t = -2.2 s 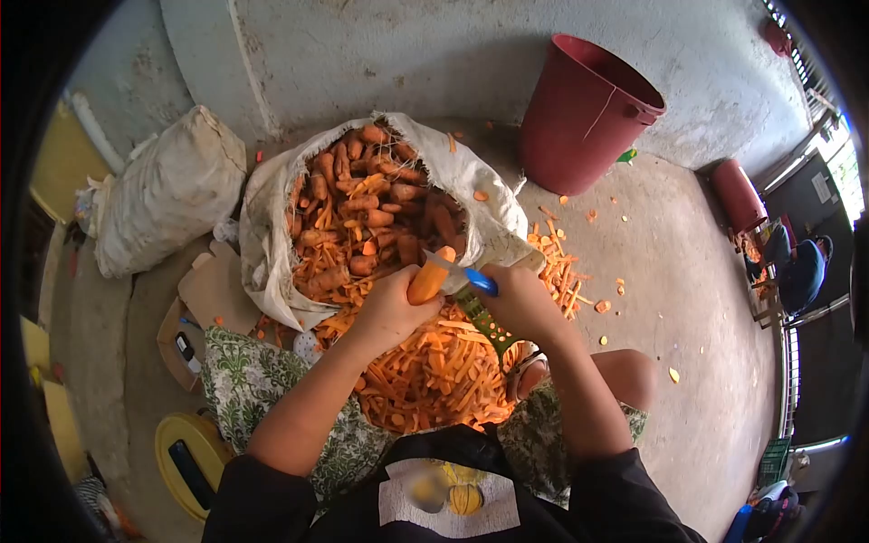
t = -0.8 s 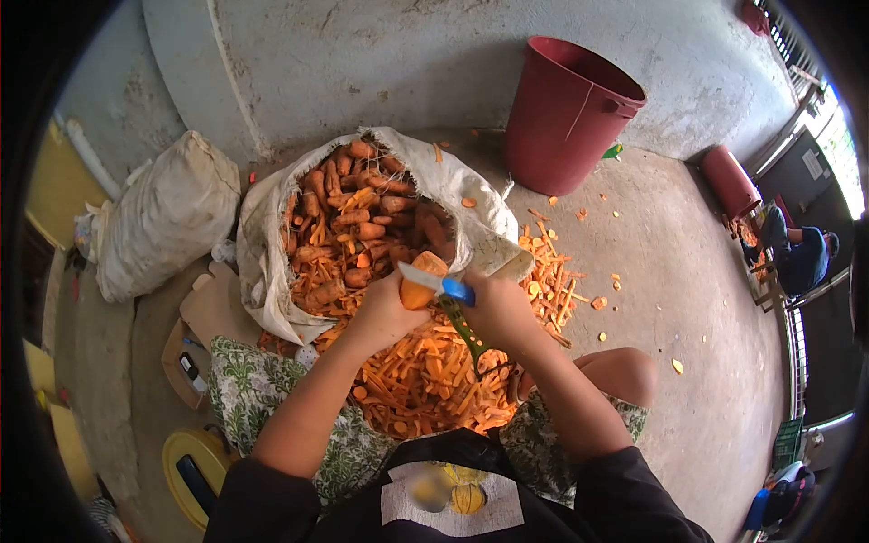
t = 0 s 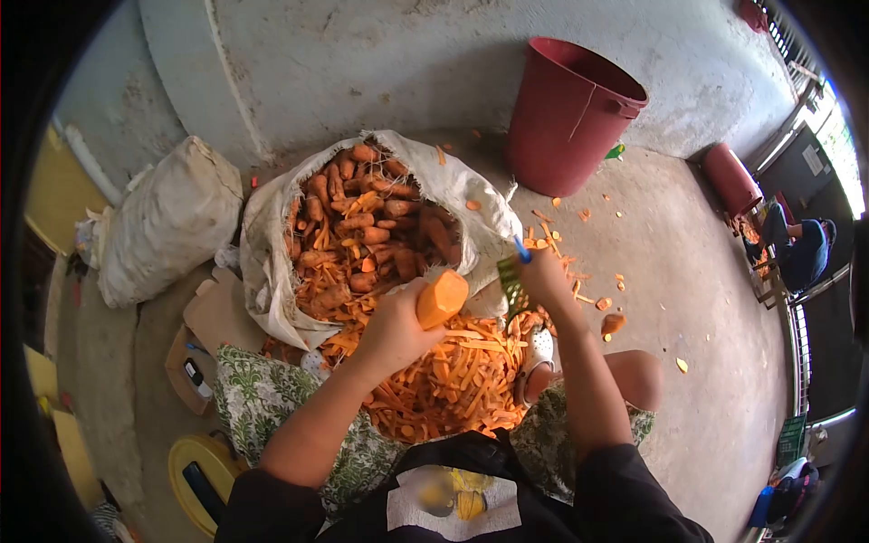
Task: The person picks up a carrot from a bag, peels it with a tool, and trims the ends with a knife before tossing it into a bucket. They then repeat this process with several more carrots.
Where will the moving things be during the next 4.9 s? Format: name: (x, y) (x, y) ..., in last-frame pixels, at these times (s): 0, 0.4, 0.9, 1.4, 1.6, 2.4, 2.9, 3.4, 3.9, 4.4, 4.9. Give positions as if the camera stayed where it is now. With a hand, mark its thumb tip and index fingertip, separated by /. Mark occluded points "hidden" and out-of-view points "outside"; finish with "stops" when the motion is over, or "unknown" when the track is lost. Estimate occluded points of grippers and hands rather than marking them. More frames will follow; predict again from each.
blue-handled knife: (521, 250) (463, 289) (506, 244) (453, 302) (449, 306) (454, 323) (676, 86) (563, 204) (539, 228) (543, 242) (542, 251)
green peeler with grater: (513, 286) (480, 333) (492, 301) (460, 363) (465, 363) (443, 378) (642, 86) (544, 258) (542, 268) (547, 274) (546, 278)
carrot: (441, 299) (435, 294) (433, 310) (425, 327) (423, 352) (537, 138) (579, 55) hidden hidden hidden hidden
left hand: (442, 322)/(433, 295) (436, 316)/(431, 289) (424, 333)/(420, 298) (430, 360)/(408, 324) (431, 380)/(419, 334) (416, 332)/(401, 329) (414, 324)/(403, 302) (419, 342)/(414, 326) (402, 318)/(397, 317) (469, 293)/(460, 295) (429, 268)/(424, 270)
right hand: (516, 261)/(518, 270) (474, 299)/(484, 301) (484, 266)/(485, 274) (435, 337)/(440, 335) (439, 342)/(447, 339) (434, 346)/(426, 358) (657, 69)/(646, 71) (541, 224)/(533, 231) (535, 240)/(541, 243) (539, 251)/(547, 254) (537, 257)/(545, 260)

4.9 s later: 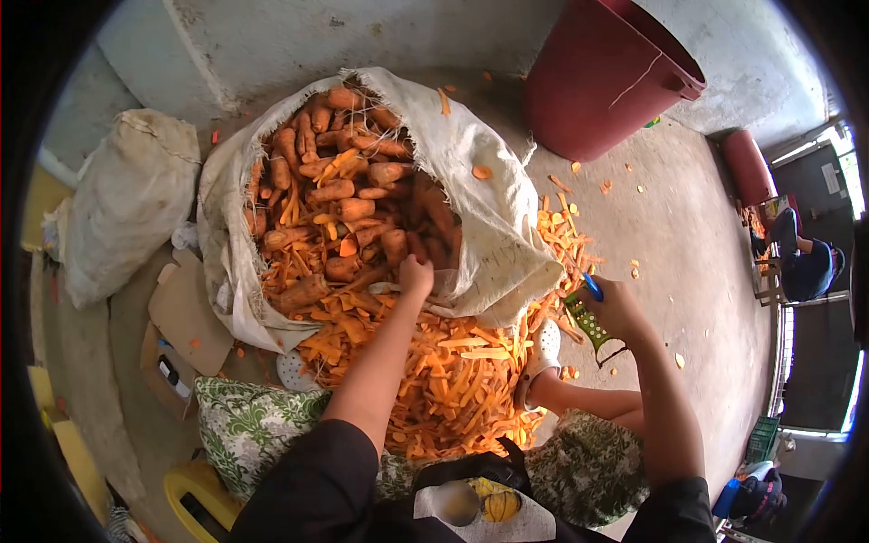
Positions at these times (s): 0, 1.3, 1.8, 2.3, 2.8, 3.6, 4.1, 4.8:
blue-handled knife: (588, 282) (648, 235) (644, 318) (628, 387) (657, 266) (617, 347) (664, 270) (552, 323)
green peeler with grater: (588, 322) (597, 286) (561, 381) (526, 442) (581, 300) (523, 400) (585, 308) (490, 384)
carrot: hidden (490, 275) (533, 405) (492, 454) (493, 464) (478, 449) (503, 464) (501, 448)
left hand: (426, 259)/(419, 259) (478, 239)/(507, 258) (512, 361)/(549, 357) (479, 414)/(510, 414) (494, 439)/(520, 432) (471, 416)/(506, 417) (502, 437)/(525, 432) (485, 421)/(510, 426)
right hand: (581, 293)/(588, 293) (619, 243)/(610, 260) (623, 330)/(602, 334) (595, 399)/(571, 399) (635, 260)/(604, 270) (574, 357)/(548, 359) (629, 264)/(603, 287) (537, 333)/(531, 340)

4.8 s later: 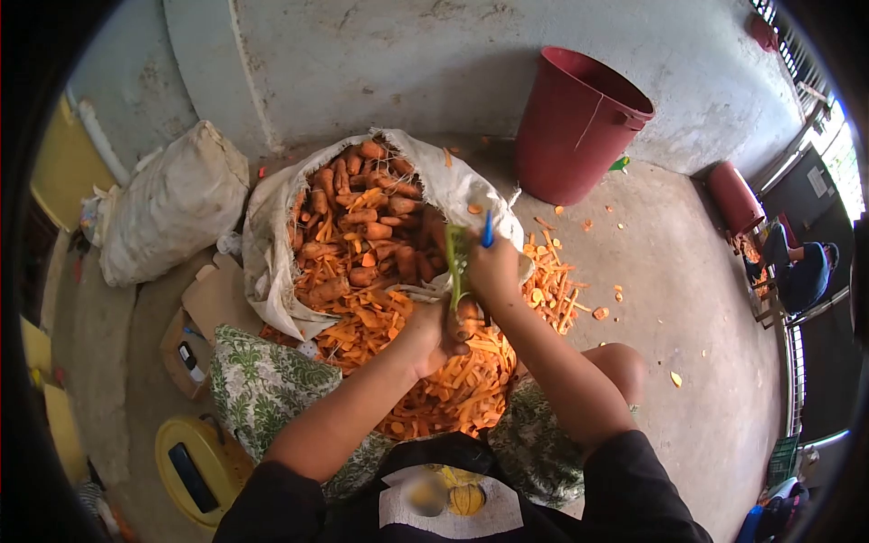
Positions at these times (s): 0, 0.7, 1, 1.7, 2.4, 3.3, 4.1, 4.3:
blue-handled knife: (487, 227) (490, 232) (566, 204) (474, 248) (470, 247) (471, 249) (478, 247) (489, 238)
green peeler with grater: (455, 271) (454, 277) (526, 223) (440, 289) (437, 288) (437, 290) (443, 287) (454, 277)
carrot: (464, 320) (455, 320) (471, 344) (446, 333) (440, 332) (441, 336) (443, 334) (448, 339)
left hand: (451, 291)/(469, 300) (444, 286)/(460, 290) (468, 309)/(482, 320) (441, 293)/(464, 300) (432, 288)/(456, 293) (438, 292)/(459, 297) (438, 290)/(460, 298) (446, 297)/(465, 306)
right hand: (477, 229)/(479, 243) (471, 234)/(473, 246) (550, 192)/(538, 203) (455, 246)/(460, 257) (454, 244)/(457, 257) (451, 249)/(456, 260) (460, 245)/(459, 260) (474, 238)/(474, 253)

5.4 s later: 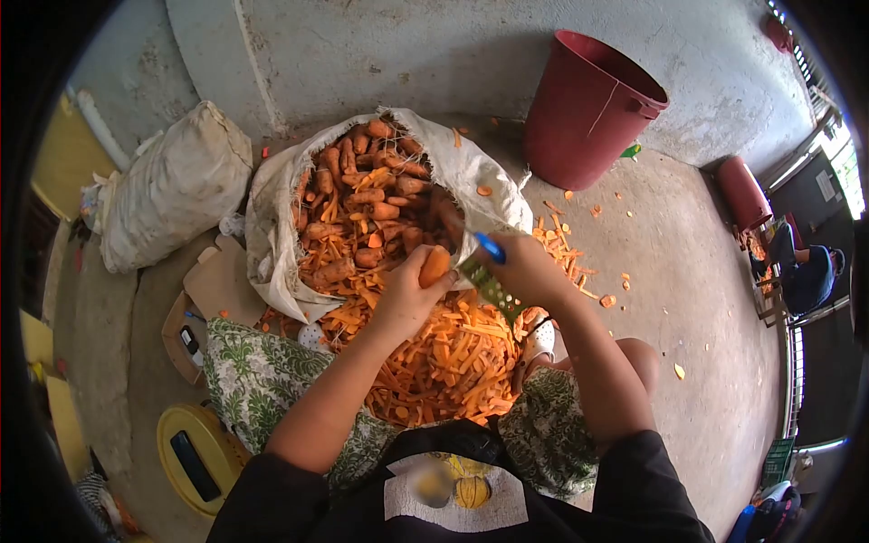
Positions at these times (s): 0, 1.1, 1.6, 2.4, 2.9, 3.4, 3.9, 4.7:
blue-handled knife: (486, 244) (465, 267) (467, 253) (470, 269) (507, 239) (475, 261) (676, 96) (545, 217)
green peeler with grater: (490, 288) (493, 319) (465, 319) (499, 319) (508, 282) (469, 331) (650, 118) (552, 247)
carrot: (433, 267) (438, 275) (482, 293) (438, 268) (460, 318) (449, 292) (617, 78) hidden
left hand: (454, 274)/(442, 259) (458, 288)/(453, 269) (497, 310)/(496, 278) (458, 281)/(448, 255) (480, 337)/(479, 303) (440, 328)/(441, 283) (414, 326)/(416, 282) (435, 289)/(438, 295)
right hand: (484, 248)/(492, 252) (476, 280)/(476, 276) (449, 295)/(445, 283) (490, 285)/(490, 279) (501, 251)/(513, 265) (454, 293)/(444, 293) (642, 103)/(632, 93) (549, 222)/(551, 220)

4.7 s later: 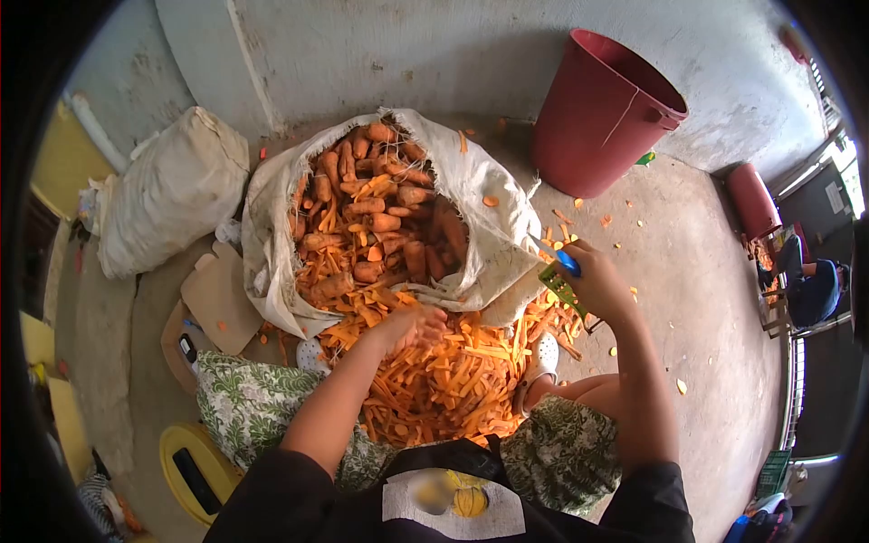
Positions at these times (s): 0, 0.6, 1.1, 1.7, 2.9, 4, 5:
blue-handled knife: (558, 257) (561, 252) (572, 256) (597, 226) (520, 248) (567, 213) (538, 254)
green peeler with grater: (563, 291) (564, 269) (573, 274) (564, 274) (465, 300) (521, 251) (479, 297)
carrot: (415, 261) (415, 261) (416, 252) (509, 253) (457, 347) (483, 369) (454, 343)
left hand: (436, 320)/(439, 324) (447, 276)/(450, 272) (438, 267)/(442, 255) (484, 275)/(475, 238) (445, 300)/(475, 304) (480, 340)/(499, 354) (458, 297)/(481, 306)
right hand: (561, 264)/(563, 260) (569, 257)/(568, 250) (581, 263)/(578, 254) (571, 238)/(561, 245) (486, 257)/(491, 271) (547, 223)/(544, 233) (509, 253)/(500, 267)

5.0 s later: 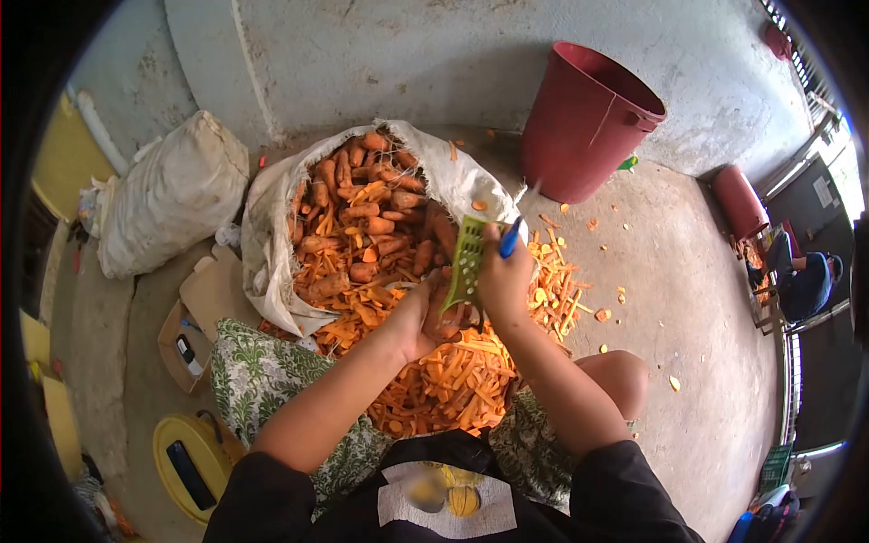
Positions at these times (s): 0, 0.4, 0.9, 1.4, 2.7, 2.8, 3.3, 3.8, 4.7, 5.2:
blue-handled knife: (516, 228) (577, 208) (530, 230) (503, 241) (505, 237) (536, 221) (497, 247) (542, 218) (496, 243) (561, 206)
green peeler with grater: (466, 267) (528, 232) (485, 259) (460, 283) (458, 277) (490, 247) (455, 283) (488, 249) (461, 275) (514, 230)
carrot: (444, 310) (470, 329) (466, 337) (456, 329) (453, 325) (459, 328) (450, 329) (449, 319) (453, 331) (444, 315)
left hand: (447, 271)/(468, 279) (473, 290)/(492, 313) (461, 297)/(481, 308) (446, 285)/(470, 292) (445, 274)/(469, 285) (456, 290)/(478, 306) (441, 281)/(470, 289) (443, 286)/(468, 299) (449, 289)/(470, 298) (437, 288)/(457, 294)
right hand: (490, 227)/(484, 241) (551, 208)/(543, 225) (514, 227)/(511, 242) (482, 244)/(482, 257) (484, 236)/(481, 250) (518, 217)/(512, 230) (479, 241)/(476, 257) (516, 215)/(505, 232) (485, 240)/(489, 255) (539, 203)/(533, 219)

